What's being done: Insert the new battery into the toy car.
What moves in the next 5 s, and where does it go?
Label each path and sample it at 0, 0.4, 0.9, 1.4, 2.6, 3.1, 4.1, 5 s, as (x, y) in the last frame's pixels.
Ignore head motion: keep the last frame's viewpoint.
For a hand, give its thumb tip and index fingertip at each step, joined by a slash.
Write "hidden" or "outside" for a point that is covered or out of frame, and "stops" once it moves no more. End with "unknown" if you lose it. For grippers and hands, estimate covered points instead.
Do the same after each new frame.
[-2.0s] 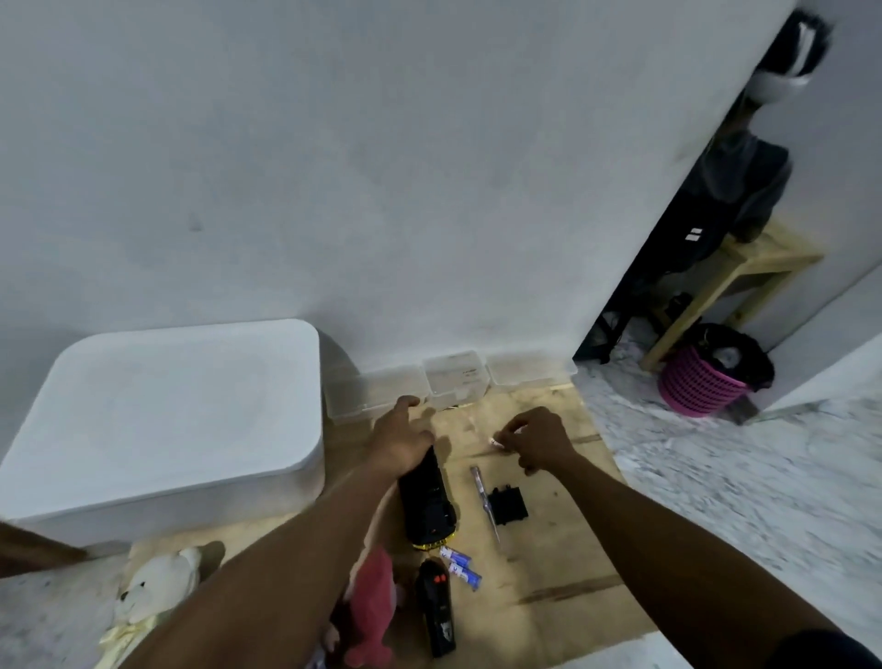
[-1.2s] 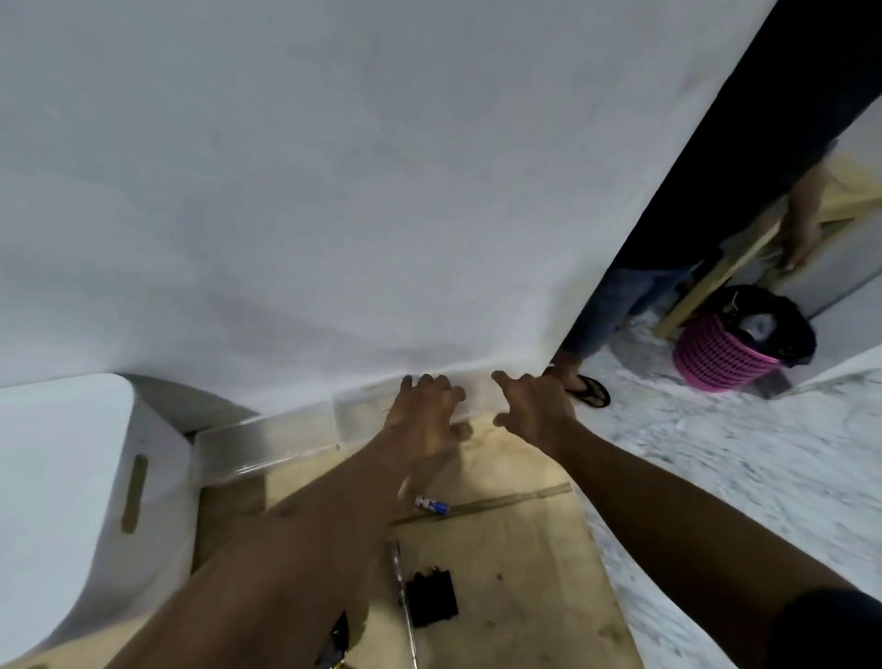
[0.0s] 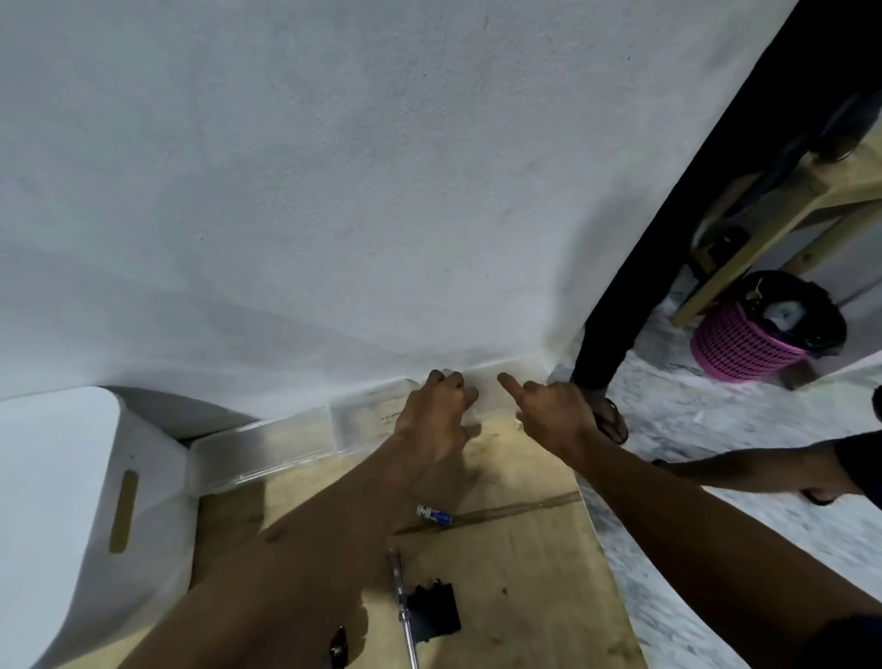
yellow and black toy car: (338, 648) (338, 648) (338, 648) (338, 648) (338, 648) (297, 622) (234, 620) (227, 632)
blue and white battery: (434, 516) (434, 516) (434, 516) (434, 516) (434, 516) (431, 512) hidden (384, 572)
blue and white battery: outside outside outside outside outside outside outside (346, 612)
blue and white battery: outside outside outside outside outside outside outside (351, 654)
white and purple batteries: hidden (525, 420) (482, 401) stops
clear plastic box with lid: (493, 388) (501, 384) (494, 384) (500, 394) (470, 424) stops
left hand: (480, 425)/(466, 406) (457, 395)/(466, 376) (463, 394)/(469, 392) (460, 422)/(466, 396) (291, 528)/(302, 501) (283, 593)/(269, 557) (229, 566)/(242, 560) (213, 571)/(233, 561)
right hand: (526, 409)/(505, 370) (498, 425)/(524, 416) (466, 405)/(466, 392) (516, 415)/(502, 382) (467, 521)/(452, 491) (427, 563)/(406, 521) outside/(323, 658) (348, 631)/(336, 637)

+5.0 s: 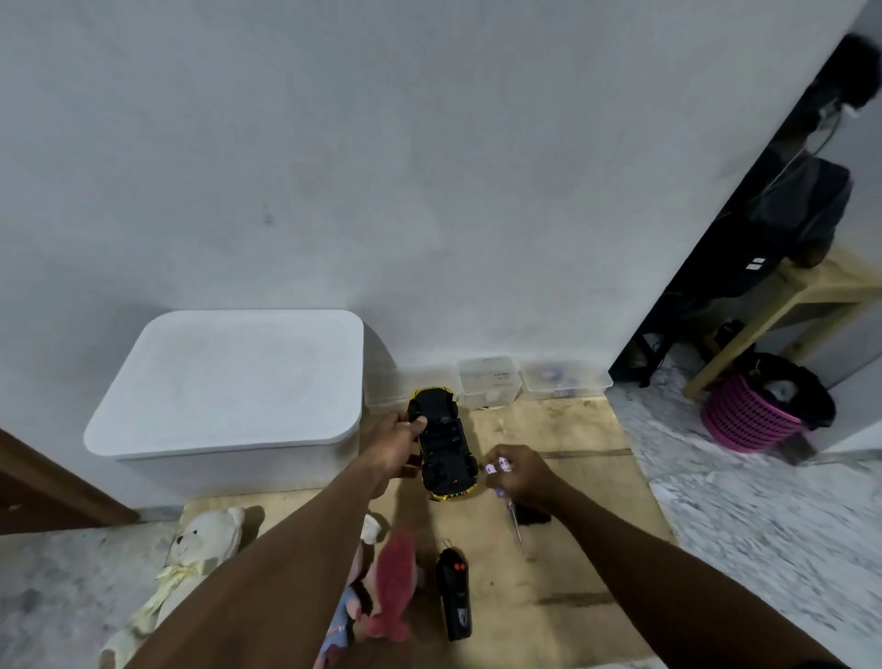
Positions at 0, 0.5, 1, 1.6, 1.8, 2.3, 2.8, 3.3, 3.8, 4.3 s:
yellow and black toy car: (442, 443) (459, 406) (449, 400) (449, 400) (448, 401) (449, 401) (451, 405) (457, 399) (454, 405) (451, 408)
blue and white battery: (504, 465) (496, 374) (483, 385) (489, 380) (489, 376) (478, 382) (468, 389) (457, 395) (452, 397) (448, 399)
blue and white battery: (491, 470) (458, 389) (445, 388) (444, 389) (445, 387) (443, 385) (450, 385) (456, 385) (454, 391) (450, 390)
left hand: (421, 419)/(426, 422) (437, 383)/(436, 389) (428, 378)/(429, 381) (427, 379)/(430, 377) (426, 377)/(429, 380) (430, 373)/(429, 381) (435, 375)/(431, 383) (436, 376)/(437, 380) (435, 381)/(433, 384) (431, 383)/(430, 387)
right hand: (491, 484)/(489, 479) (453, 378)/(479, 373) (458, 375)/(460, 379) (456, 383)/(462, 382) (461, 376)/(466, 374) (453, 378)/(455, 364) (443, 397)/(440, 381) (439, 404)/(473, 375) (441, 398)/(453, 394) (441, 391)/(460, 383)

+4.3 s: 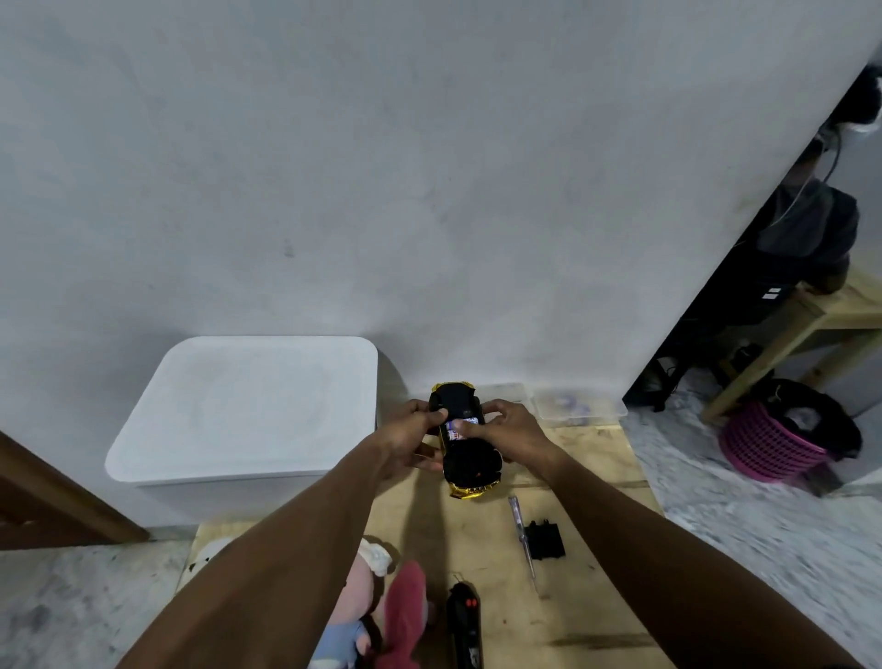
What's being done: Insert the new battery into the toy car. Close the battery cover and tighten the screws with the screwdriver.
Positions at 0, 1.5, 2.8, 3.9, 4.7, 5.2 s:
black battery cover: (544, 541) (544, 541) (544, 541) (549, 526) (463, 427) (466, 432)
left hand: (444, 413)/(442, 417) (435, 408)/(436, 411) (462, 416)/(456, 402) (432, 426)/(435, 416) (439, 405)/(442, 395) (443, 410)/(448, 403)
right hand: (454, 422)/(473, 414) (469, 427)/(475, 431) (481, 424)/(488, 413) (560, 516)/(556, 510) (478, 408)/(470, 407) (473, 411)/(465, 415)

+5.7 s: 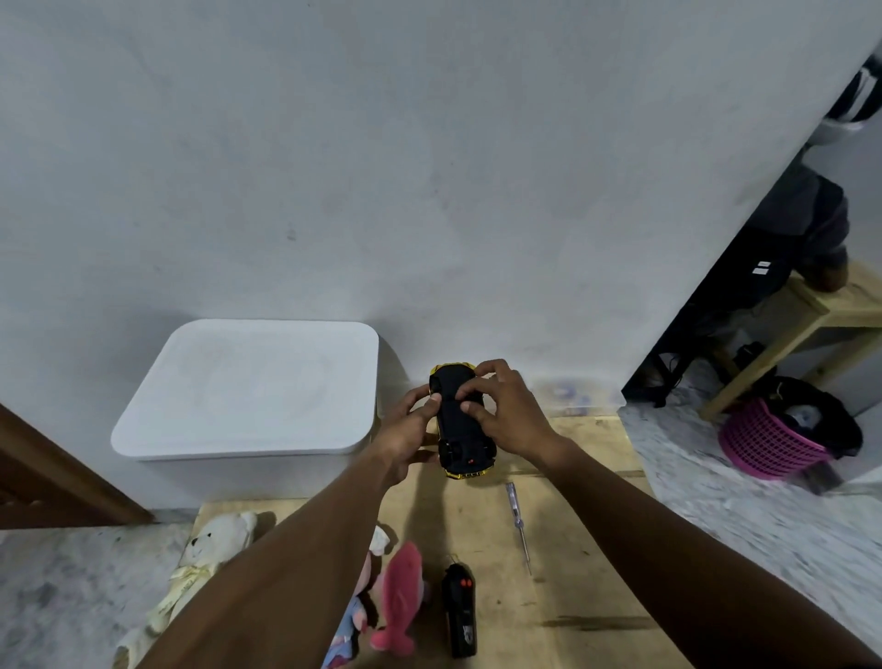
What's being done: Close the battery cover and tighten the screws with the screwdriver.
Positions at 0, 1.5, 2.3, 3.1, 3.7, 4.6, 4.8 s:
yellow and black toy car: (462, 421) (454, 421) (455, 417) (446, 433) (449, 427) stops
black battery cover: (462, 417) (454, 417) (453, 415) (446, 427) (448, 420) stops
clear-handled screwdriver: (518, 523) (518, 523) (518, 523) (516, 520) (478, 346) (462, 350) (460, 350)
left hand: (438, 394)/(442, 388) (449, 404)/(437, 389) (449, 400)/(437, 386) (437, 415)/(454, 405) (439, 407)/(459, 398) stops
right hand: (463, 403)/(458, 397) (463, 397)/(461, 392) (465, 394)/(462, 390) (506, 521)/(517, 490) (482, 358)/(495, 307) (473, 360)/(479, 306) (475, 362)/(473, 307)

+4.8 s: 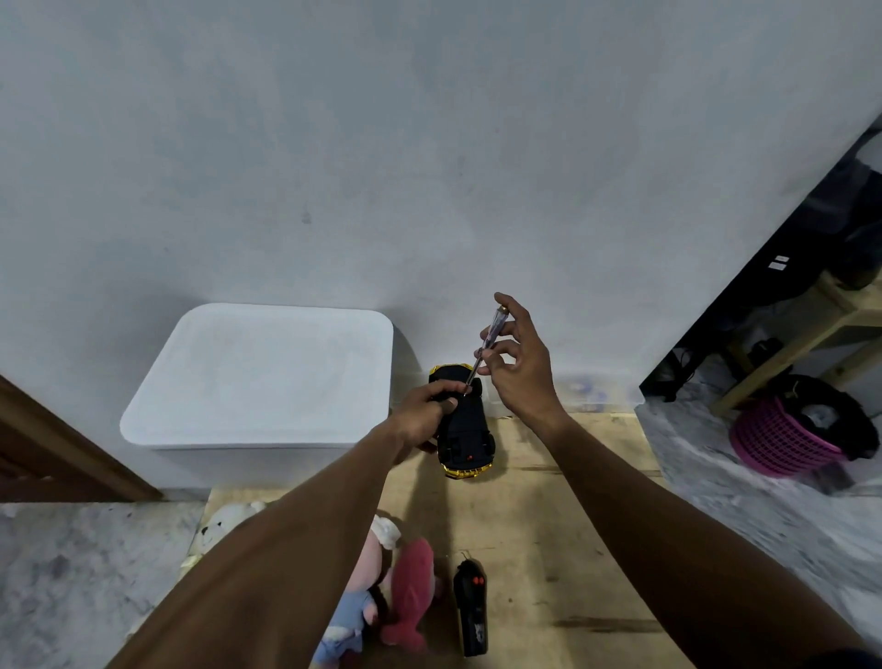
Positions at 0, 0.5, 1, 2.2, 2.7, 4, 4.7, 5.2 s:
clear-handled screwdriver: (487, 348) (487, 344) (483, 346) (467, 355) (464, 358) (473, 362) (476, 366) (482, 369)
right hand: (495, 357)/(496, 300) (496, 354)/(500, 295) (489, 356)/(493, 300) (476, 354)/(471, 310) (465, 348)/(464, 317) (472, 357)/(481, 328) stops

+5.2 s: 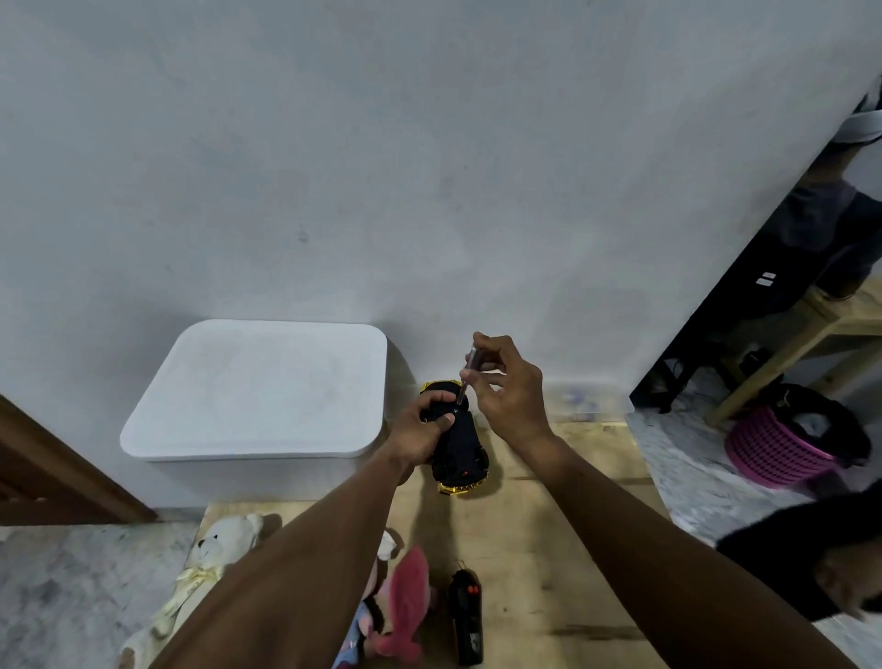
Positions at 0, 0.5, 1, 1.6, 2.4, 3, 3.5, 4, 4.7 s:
yellow and black toy car: (453, 439) (453, 438) (451, 437) (458, 433) (463, 426) (465, 429) (460, 432) (457, 456) (448, 492)
black battery cover: (456, 436) (456, 435) (452, 435) (460, 430) (466, 423) (472, 426) hidden hidden hidden
clear-handled screwdriver: (469, 375) (468, 374) (471, 375) (498, 362) (532, 355) (534, 358) (537, 359) (538, 369) (523, 415)
left hand: (451, 416)/(455, 400) (449, 415)/(453, 398) (448, 415)/(453, 399) (451, 410)/(457, 391) (460, 396)/(453, 394) (475, 393)/(466, 380) (473, 413)/(460, 378) (481, 450)/(461, 400) (466, 482)/(446, 449)
right hand: (466, 371)/(470, 337) (469, 377)/(472, 339) (471, 377)/(481, 339) (503, 357)/(517, 314) (525, 352)/(520, 325) (530, 359)/(525, 331) (532, 359)/(527, 331) (533, 368)/(526, 342) (512, 402)/(509, 377)

